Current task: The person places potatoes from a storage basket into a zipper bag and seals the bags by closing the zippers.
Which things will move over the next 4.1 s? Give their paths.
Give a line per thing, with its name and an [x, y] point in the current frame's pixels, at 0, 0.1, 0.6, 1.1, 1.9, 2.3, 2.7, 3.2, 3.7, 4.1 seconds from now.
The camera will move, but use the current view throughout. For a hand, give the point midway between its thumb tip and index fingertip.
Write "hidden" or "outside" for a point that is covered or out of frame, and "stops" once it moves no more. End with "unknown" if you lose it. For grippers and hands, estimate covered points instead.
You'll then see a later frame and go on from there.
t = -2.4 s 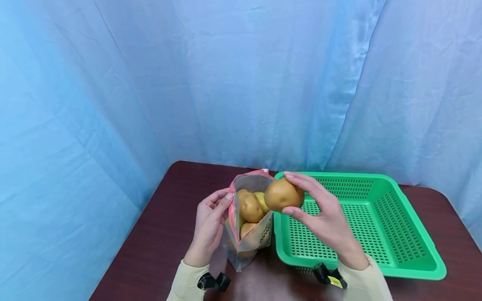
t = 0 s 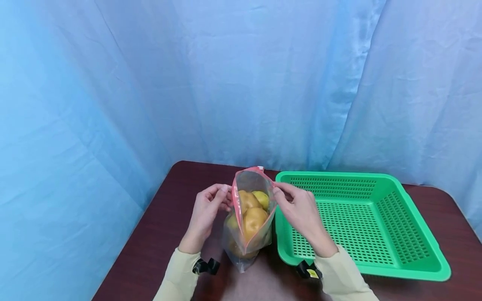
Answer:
large brown potato: [255, 222] [255, 222] [255, 222] [255, 222] [244, 218] [237, 216] [241, 211] [245, 208] [252, 206] [256, 201]
clear zipper bag with red seal: [249, 220] [250, 220] [250, 220] [253, 221] [237, 217] [229, 215] [232, 214] [232, 218] [236, 218] [242, 215]
left hand: [235, 187] [235, 181] [256, 163] [270, 167] [236, 165] [214, 169] [202, 170] [182, 174] [183, 193] [195, 186]
right hand: [276, 186] [277, 186] [284, 196] [285, 209] [263, 223] [251, 236] [259, 226] [275, 200] [282, 191] [291, 188]

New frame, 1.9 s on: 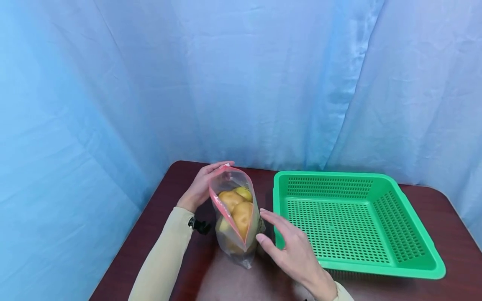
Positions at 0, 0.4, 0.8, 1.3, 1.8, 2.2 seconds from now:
large brown potato: [243, 217] [237, 215] [241, 211] [245, 208] [253, 206] [256, 201]
left hand: [235, 165] [212, 168] [201, 170] [180, 174] [181, 192] [194, 185]
right hand: [262, 223] [250, 235] [259, 225] [274, 200] [281, 190] [290, 188]

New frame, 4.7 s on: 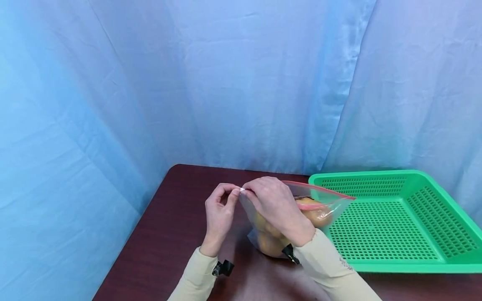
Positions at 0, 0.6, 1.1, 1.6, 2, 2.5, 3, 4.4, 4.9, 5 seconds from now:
right hand: [247, 191] [251, 192] [255, 193] [259, 193] [259, 195] [258, 196] [263, 196] [272, 197] stops

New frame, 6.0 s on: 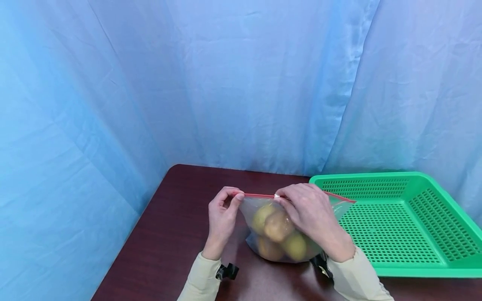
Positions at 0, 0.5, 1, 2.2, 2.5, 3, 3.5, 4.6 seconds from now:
right hand: [279, 197] [282, 198] [285, 198] [288, 198] [288, 198] [291, 198] [294, 197] [299, 197]

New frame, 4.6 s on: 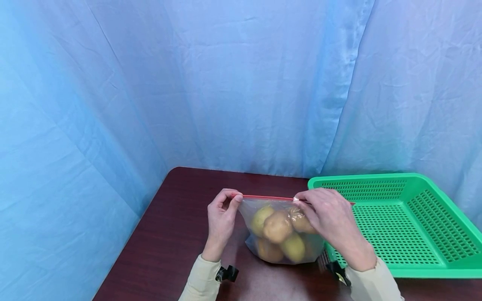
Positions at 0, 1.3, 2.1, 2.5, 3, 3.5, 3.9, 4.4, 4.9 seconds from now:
right hand: [298, 199] [305, 200] [308, 200] [309, 199] [311, 200] [313, 199] [315, 200] [320, 200] [323, 201]

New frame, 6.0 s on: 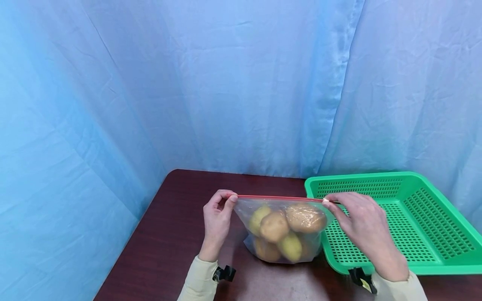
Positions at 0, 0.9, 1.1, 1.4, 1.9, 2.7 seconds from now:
left hand: [241, 194] [240, 195] [240, 195] [240, 195] [239, 195] [259, 211]
right hand: [327, 201] [333, 201] [336, 202] [338, 201] [339, 201] [324, 208]

